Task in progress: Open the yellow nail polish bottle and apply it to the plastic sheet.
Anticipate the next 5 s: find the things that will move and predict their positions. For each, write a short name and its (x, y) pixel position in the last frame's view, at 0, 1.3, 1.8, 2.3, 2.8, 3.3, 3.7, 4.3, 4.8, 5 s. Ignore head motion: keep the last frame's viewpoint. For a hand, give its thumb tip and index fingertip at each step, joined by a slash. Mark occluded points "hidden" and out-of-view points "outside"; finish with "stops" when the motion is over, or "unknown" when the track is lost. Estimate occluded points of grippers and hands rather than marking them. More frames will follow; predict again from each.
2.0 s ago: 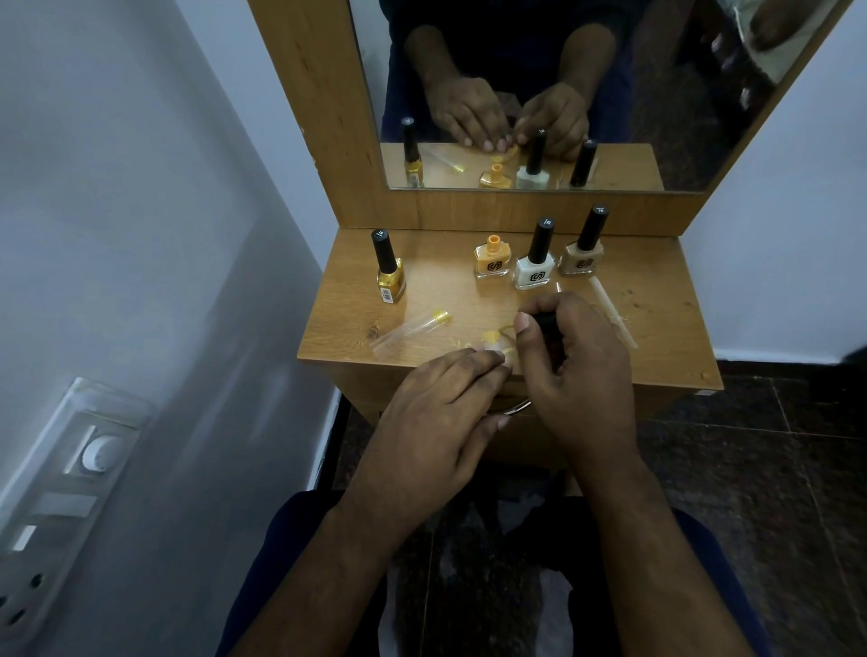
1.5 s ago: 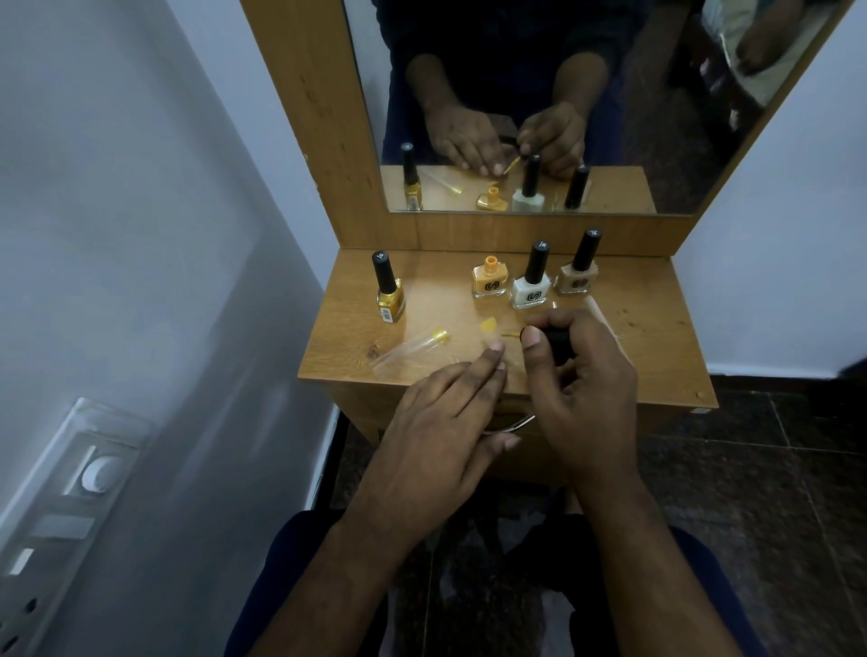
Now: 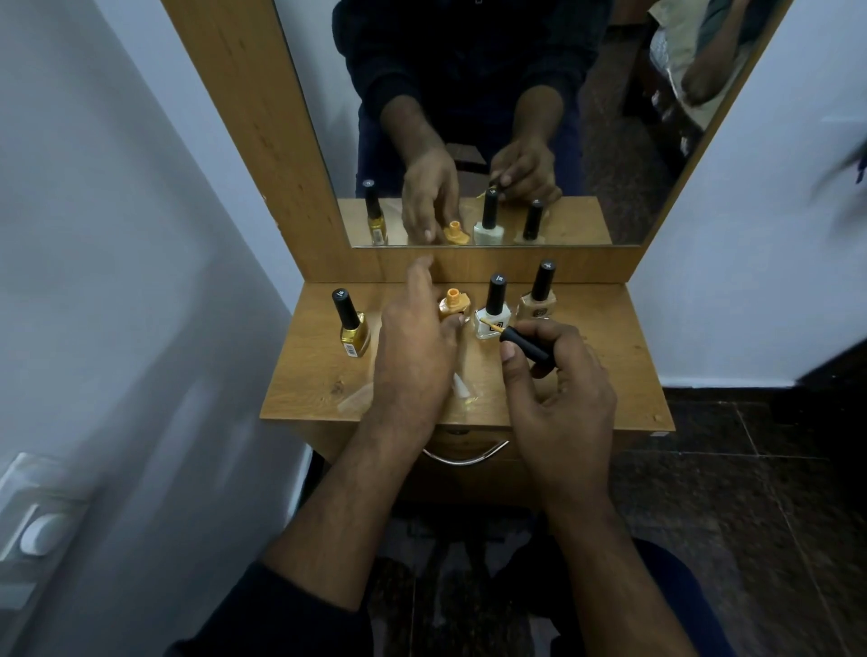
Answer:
orange-yellow nail polish bottle: (454, 306) (413, 434) (416, 434) (412, 426) (419, 421) (408, 421) (416, 426) (411, 424) (414, 426) (409, 421)
black brush cap of the yellow polish: (527, 347) (495, 392) (477, 399) (460, 408) (469, 411) (456, 421) (481, 431) (454, 424) stops
left hand: (456, 313)/(430, 255) (432, 440)/(402, 394) (432, 441)/(397, 392) (428, 433)/(402, 395) (406, 411)/(422, 394) (397, 403)/(407, 388) (416, 411)/(419, 388) (397, 402)/(418, 396) (403, 403)/(422, 390) (414, 406)/(422, 375)
right hand: (506, 351)/(515, 327) (467, 391)/(461, 397) (448, 406)/(445, 403) (440, 420)/(435, 401) (450, 422)/(441, 401) (436, 430)/(434, 410) (447, 409)/(459, 445) (425, 434)/(432, 419) (427, 428)/(435, 423) (438, 416)/(454, 460)

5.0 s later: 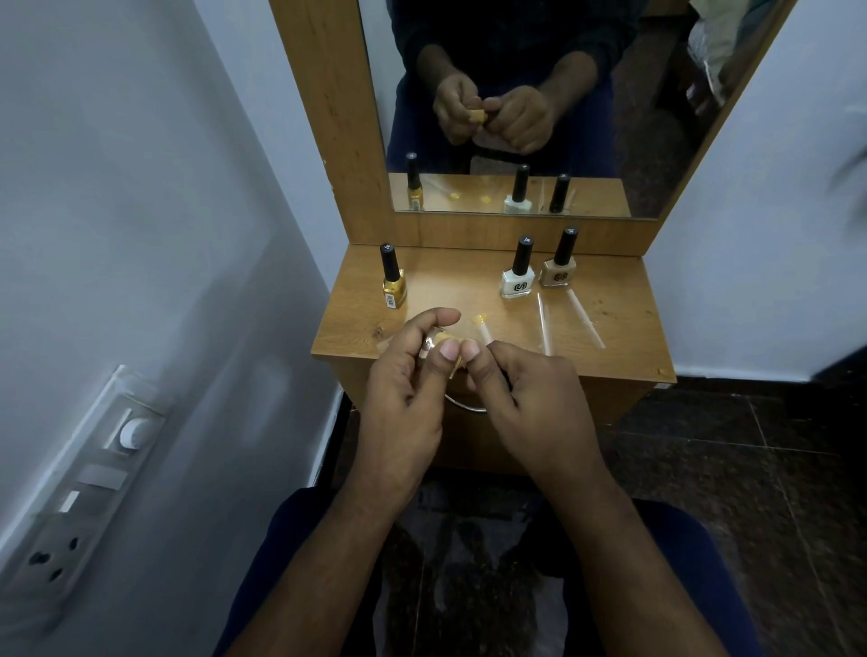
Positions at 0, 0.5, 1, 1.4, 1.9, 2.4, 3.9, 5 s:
orange-yellow nail polish bottle: (444, 351) (438, 352) (440, 352) (433, 350) (439, 350) (445, 355) (466, 366) (483, 321)
black brush cap of the yellow polish: (480, 361) (473, 356) (473, 365) (461, 354) (466, 359) (471, 374) (495, 355) (499, 298)
left hand: (451, 335)/(458, 312) (435, 329)/(440, 315) (449, 338)/(455, 319) (438, 330)/(441, 309) (447, 333)/(451, 317) (444, 341)/(453, 323) (467, 370)/(468, 348) (482, 364)/(470, 306)
right hand: (471, 343)/(480, 388) (469, 350)/(473, 360) (482, 333)/(481, 399) (473, 343)/(478, 376) (472, 342)/(470, 373) (479, 341)/(471, 406) (502, 332)/(494, 346) (488, 308)/(496, 286)

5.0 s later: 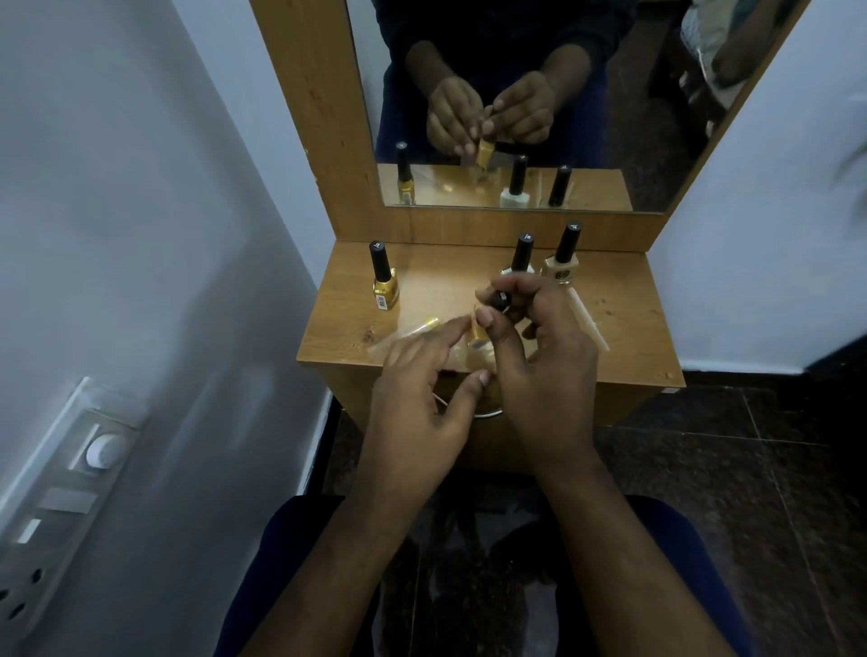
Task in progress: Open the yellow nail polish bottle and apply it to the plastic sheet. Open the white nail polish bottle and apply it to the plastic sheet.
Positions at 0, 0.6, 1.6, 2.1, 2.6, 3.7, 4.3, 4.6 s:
orange-yellow nail polish bottle: (481, 325) (454, 280) stops
black brush cap of the yellow polish: (499, 302) (464, 254) (456, 255) stops
white nail polish bottle: (515, 272) (515, 272) (515, 272) (509, 277) (488, 375) outside (412, 652) (424, 635)
black brush cap of the white polish: (523, 252) (523, 252) (523, 252) (522, 251) (517, 353) (481, 641) (455, 654) (471, 626)
left hand: (481, 372)/(467, 310) (456, 336)/(432, 294) (487, 347)/(468, 299) (477, 347)/(461, 296) (479, 396)/(426, 306) outside/(437, 591) outside/(392, 526) outside/(425, 560)
right hand: (487, 312)/(495, 288) (465, 263)/(458, 231) (511, 278)/(511, 225) (524, 281)/(510, 248) (501, 367)/(505, 330) (488, 603)/(489, 553) (506, 625)/(487, 562) (529, 590)/(498, 542)

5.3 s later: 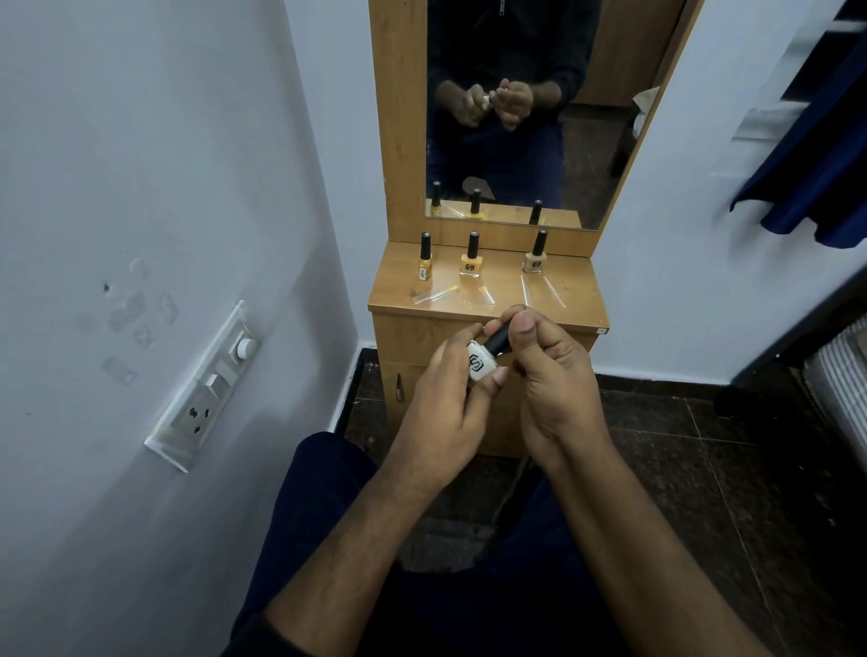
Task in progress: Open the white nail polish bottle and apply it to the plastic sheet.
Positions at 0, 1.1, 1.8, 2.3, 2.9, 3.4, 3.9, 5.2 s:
white nail polish bottle: (478, 362) (476, 383) (455, 381) (451, 377) (452, 362) (426, 375) (425, 375) (449, 378)
black brush cap of the white polish: (500, 340) (500, 353) (477, 359) (470, 356) (480, 352) (452, 358) (456, 365) (485, 365)
left hand: (498, 366)/(487, 322) (477, 364)/(505, 376) (444, 351)/(466, 384) (433, 339)/(473, 353) (475, 358)/(461, 355) (431, 337)/(448, 379) (428, 334)/(447, 370) (440, 341)/(463, 364)
right hand: (520, 315)/(495, 321) (517, 329)/(490, 332) (492, 338)/(469, 342) (482, 345)/(464, 342) (486, 326)/(478, 361) (453, 360)/(445, 361) (448, 370)/(443, 363) (461, 354)/(463, 365)

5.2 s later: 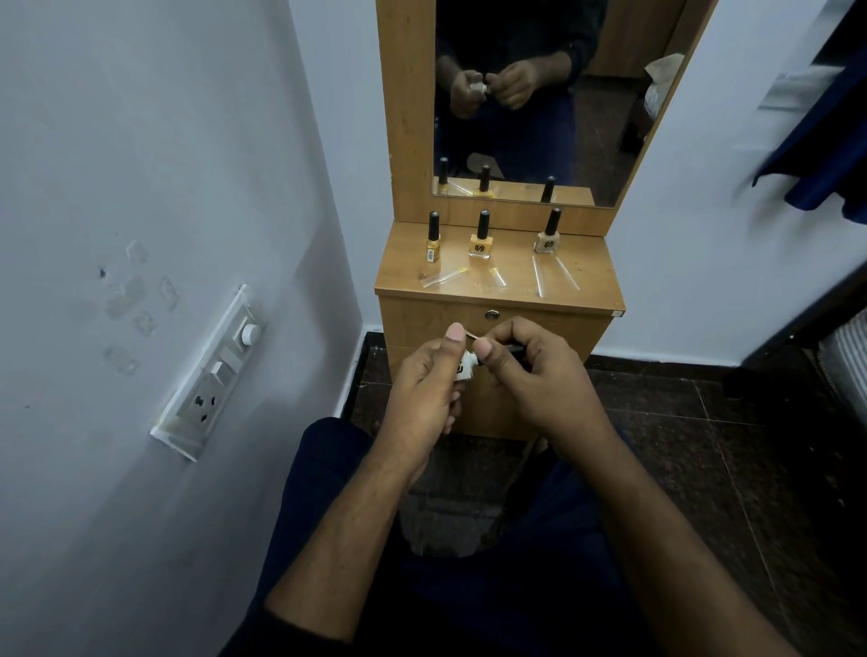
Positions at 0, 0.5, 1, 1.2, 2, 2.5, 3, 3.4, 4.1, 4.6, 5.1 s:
white nail polish bottle: (463, 366) (453, 368) (443, 367) (445, 363) (494, 308) (529, 258) (521, 248) stops
black brush cap of the white polish: (501, 352) (495, 351) (512, 342) (522, 338) (577, 247) (597, 254) (598, 260) (595, 257) (587, 254) (565, 256) (557, 260)
left hand: (455, 327)/(478, 350) (447, 332)/(468, 363) (434, 337)/(472, 357) (436, 338)/(471, 348) (520, 305)/(495, 296) (548, 256)/(532, 218) (533, 245)/(524, 209) (536, 240)/(530, 208) (559, 323)/(543, 298) (547, 329)/(535, 299) (545, 324)/(534, 300)
right hand: (477, 340)/(479, 352) (476, 364)/(470, 349) (494, 346)/(491, 329) (507, 340)/(505, 325) (568, 237)/(561, 228) (588, 245)/(586, 236) (588, 248)/(587, 242) (586, 248)/(586, 242) (575, 250)/(580, 241) (553, 251)/(552, 251) (545, 252)/(544, 258)

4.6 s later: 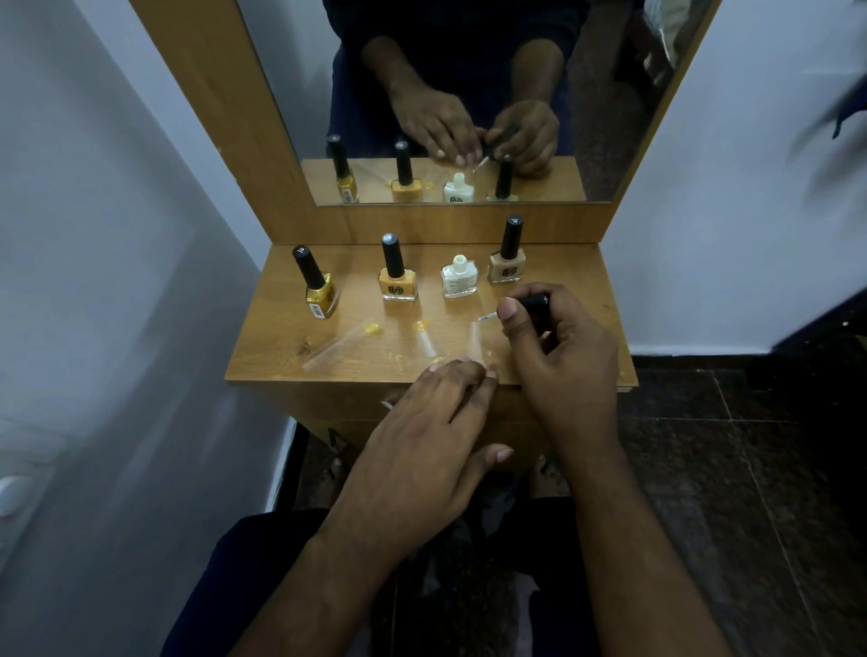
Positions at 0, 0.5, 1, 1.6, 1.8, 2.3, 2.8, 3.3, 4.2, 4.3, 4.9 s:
left hand: (507, 441)/(488, 374) (502, 430)/(487, 375) (503, 430)/(493, 378) (517, 421)/(497, 376) (518, 418)/(494, 381) (519, 417)/(496, 378) (513, 419)/(494, 378) (507, 418)/(494, 384) stops
right hand: (509, 300)/(510, 297) (496, 302)/(498, 305) (514, 300)/(513, 302) (498, 304)/(503, 301) (515, 297)/(516, 296) (513, 300)/(515, 295) (509, 312)/(509, 296) (501, 317)/(500, 309) (505, 318)/(502, 314) (510, 316)/(507, 310) (506, 313)/(506, 305)

